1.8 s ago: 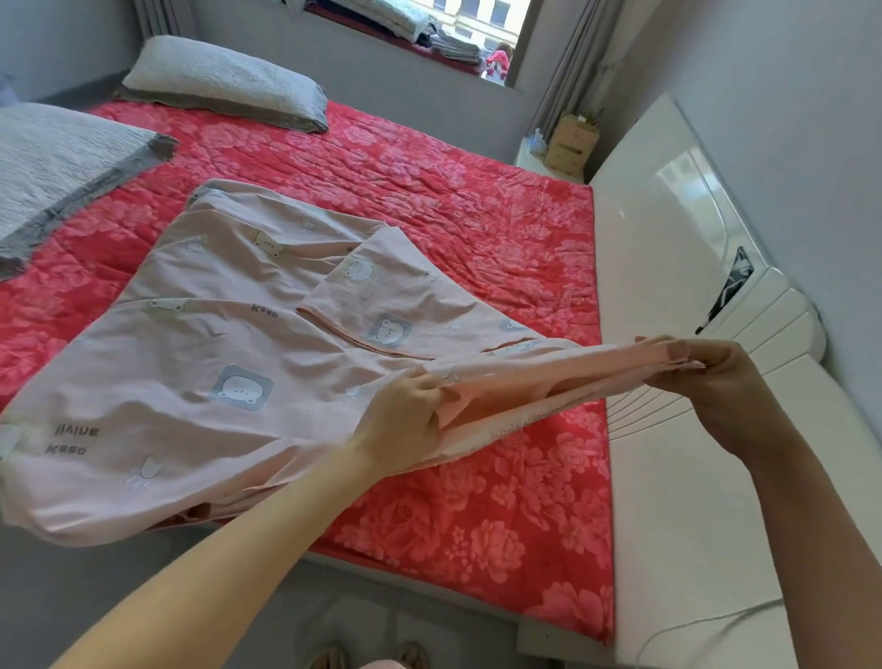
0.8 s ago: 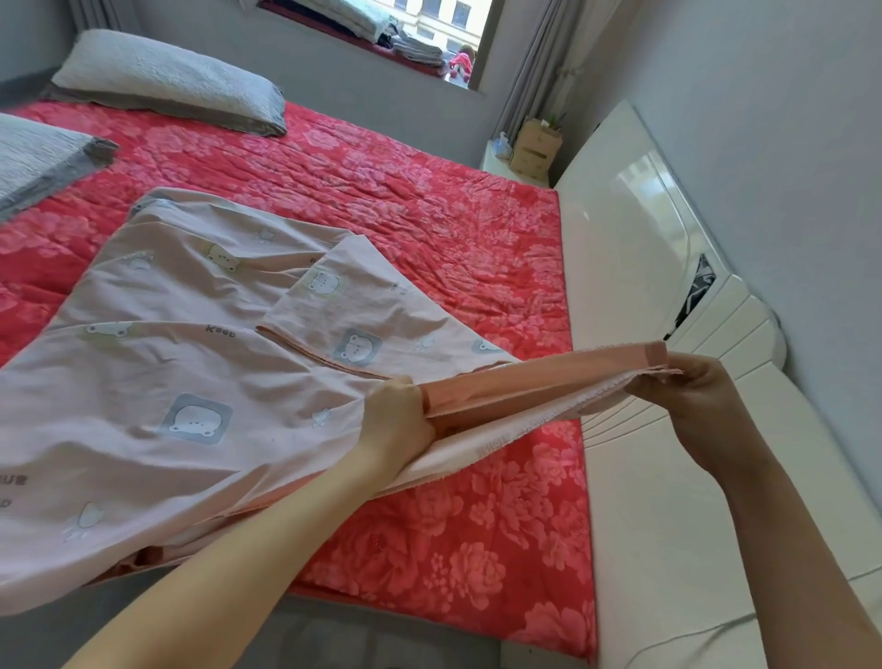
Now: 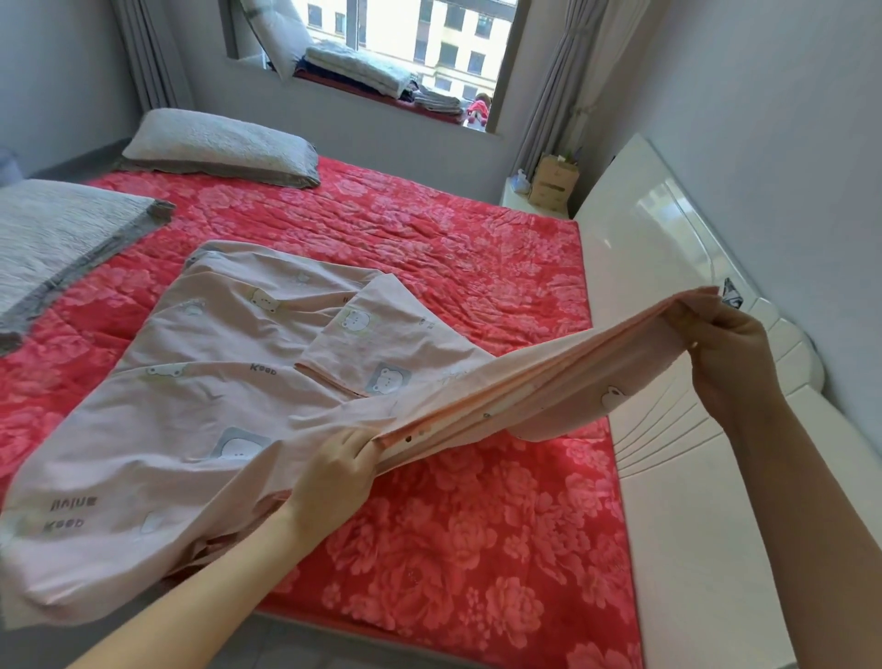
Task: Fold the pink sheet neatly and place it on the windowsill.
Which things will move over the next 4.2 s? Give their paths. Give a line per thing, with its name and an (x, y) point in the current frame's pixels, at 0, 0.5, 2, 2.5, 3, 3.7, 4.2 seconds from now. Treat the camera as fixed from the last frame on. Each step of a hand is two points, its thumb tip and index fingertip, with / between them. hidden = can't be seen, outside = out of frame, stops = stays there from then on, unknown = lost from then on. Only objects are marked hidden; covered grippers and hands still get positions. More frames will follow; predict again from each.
pink bear-print sheet: (283, 407) (275, 413) (241, 432) (275, 383) (279, 398) (313, 418) (290, 417)
left hand: (371, 447)/(380, 447) (391, 419)/(394, 403) (384, 436)/(370, 415) (214, 331)/(227, 351) (354, 310)/(351, 321) (331, 283)/(320, 318) (100, 380)/(103, 376)
right hand: (677, 312)/(672, 300) (671, 231)/(681, 231) (483, 403)/(461, 409) (481, 217)/(445, 205) (451, 244)/(415, 244) (450, 299)/(412, 300) (448, 274)/(428, 280)

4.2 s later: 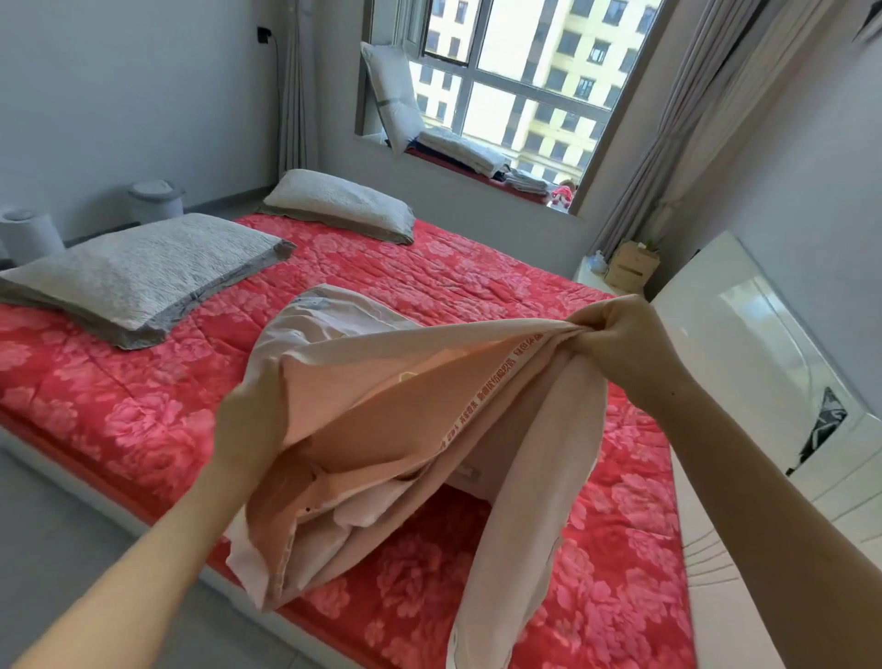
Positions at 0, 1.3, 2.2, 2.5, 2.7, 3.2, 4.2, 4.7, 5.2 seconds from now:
pink bear-print sheet: (413, 435) (426, 425) (416, 395) (419, 407) (426, 394) (429, 392) (422, 387) (417, 332) (375, 426)
left hand: (271, 378)/(273, 375) (412, 439)/(416, 425) (261, 391)/(264, 400) (337, 440)/(347, 427) (370, 437)/(384, 422) (446, 445)/(430, 423) (235, 338)/(242, 321) (181, 179)/(155, 155) (114, 249)/(124, 266)
right hand: (568, 337)/(549, 339) (575, 301)/(566, 286) (589, 296)/(570, 290) (575, 245)/(563, 247) (575, 210)/(573, 208) (591, 209)/(587, 199) (667, 288)/(657, 297) (874, 82)/(869, 160) (577, 339)/(619, 337)

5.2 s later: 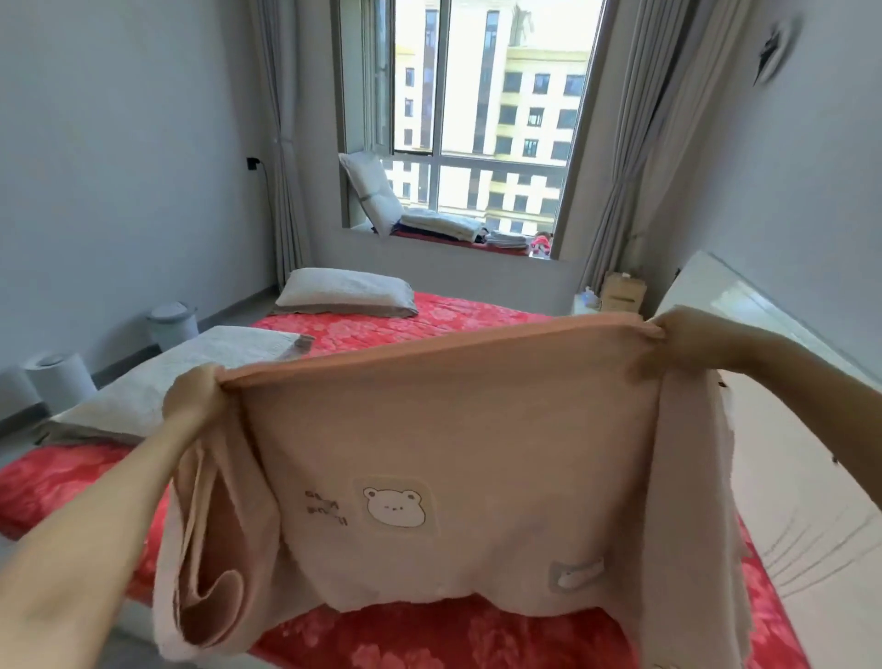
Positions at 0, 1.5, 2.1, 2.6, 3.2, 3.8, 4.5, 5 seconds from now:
pink bear-print sheet: (448, 490) hidden hidden (386, 463) (408, 483) (516, 540) (532, 588) (541, 587)

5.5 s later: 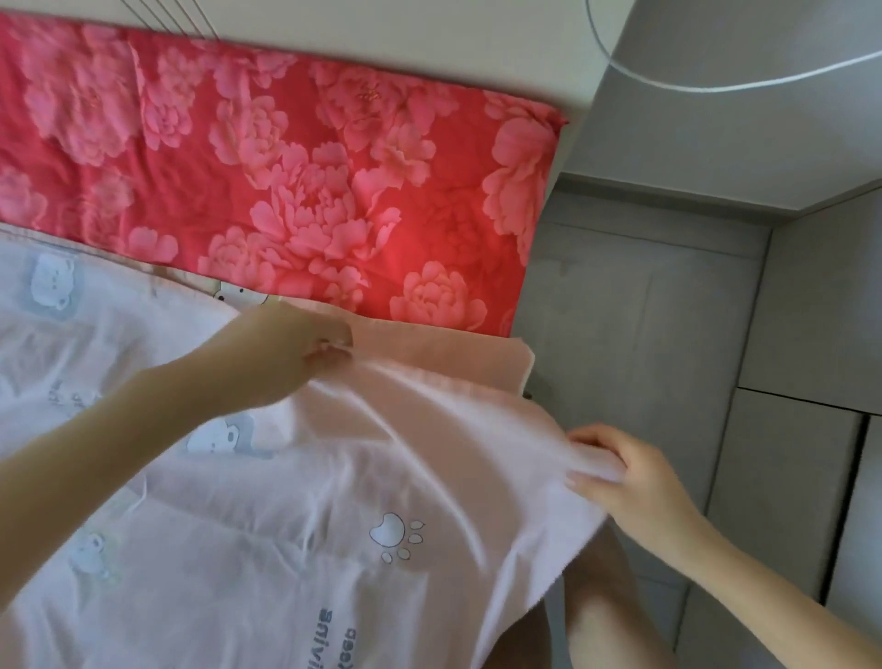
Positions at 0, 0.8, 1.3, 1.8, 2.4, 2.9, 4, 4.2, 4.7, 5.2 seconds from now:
pink bear-print sheet: (248, 490) (159, 460) outside (192, 534) (192, 534) (192, 534) outside outside outside outside
left hand: (348, 354)/(356, 354) (192, 296)/(175, 243) (11, 522)/(4, 487) (68, 586)/(44, 568) outside outside outside outside outside outside
right hand: (561, 479)/(554, 458) (538, 306)/(528, 280) (262, 326)/(257, 322) (133, 460)/(85, 423) (145, 574)/(134, 595) outside outside outside outside outside

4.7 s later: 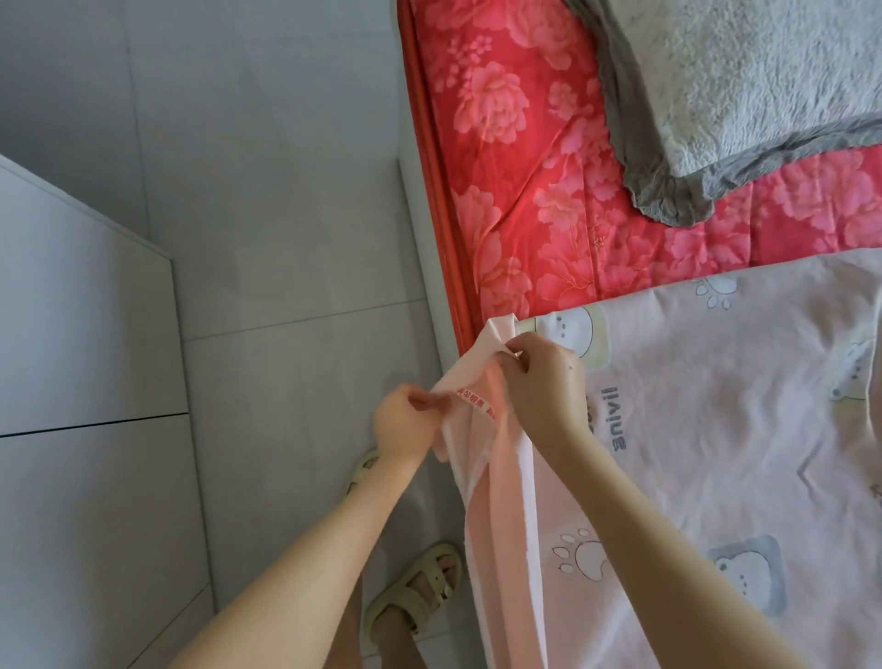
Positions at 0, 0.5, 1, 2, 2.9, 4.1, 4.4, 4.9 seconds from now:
pink bear-print sheet: (717, 476) (695, 451) (695, 447) (699, 482) (716, 485) (669, 438) (682, 449) (765, 549)
left hand: (443, 399)/(436, 403) (463, 347)/(475, 355) (395, 344)/(404, 357) (415, 319)/(422, 341) (406, 318)/(409, 335) (391, 326)/(389, 337) (387, 332)/(388, 331) (558, 241)/(576, 242)
right hand: (507, 350)/(502, 359) (506, 323)/(539, 346) (550, 313)/(534, 285) (598, 372)/(580, 384) (599, 339)/(610, 354) (397, 322)/(381, 313) (402, 308)/(400, 303) (762, 341)/(749, 364)

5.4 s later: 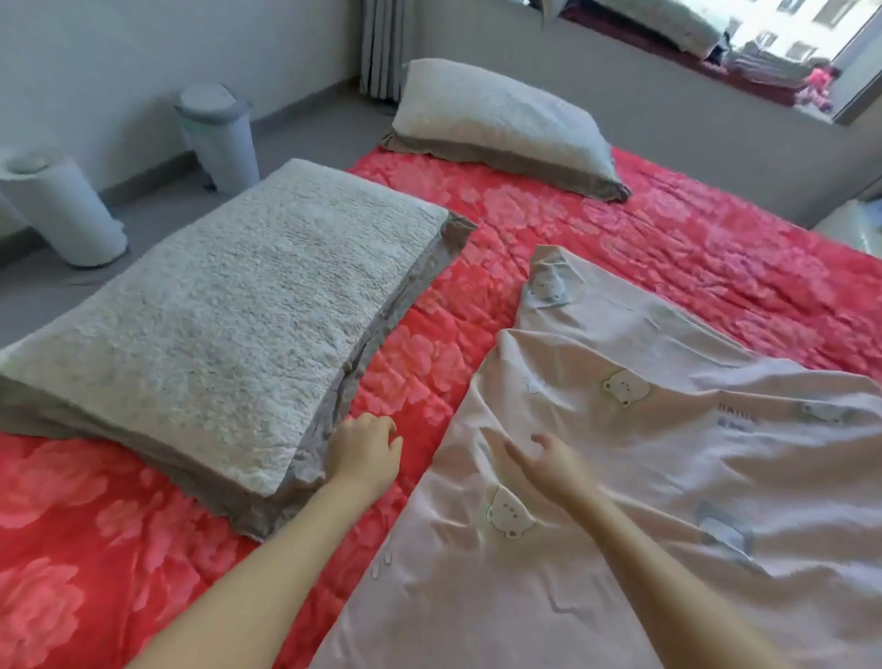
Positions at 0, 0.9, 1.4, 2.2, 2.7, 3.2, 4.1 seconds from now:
pink bear-print sheet: (661, 503) (628, 441) (643, 438) (793, 347) (852, 295) outside outside
left hand: (396, 426)/(391, 421) (539, 301)/(519, 314) (540, 257)/(538, 257) (721, 198)/(695, 185) outside outside outside
right hand: (506, 435)/(533, 433) (417, 461)/(487, 460) (416, 471)/(480, 480) (881, 104)/(866, 109) outside outside outside

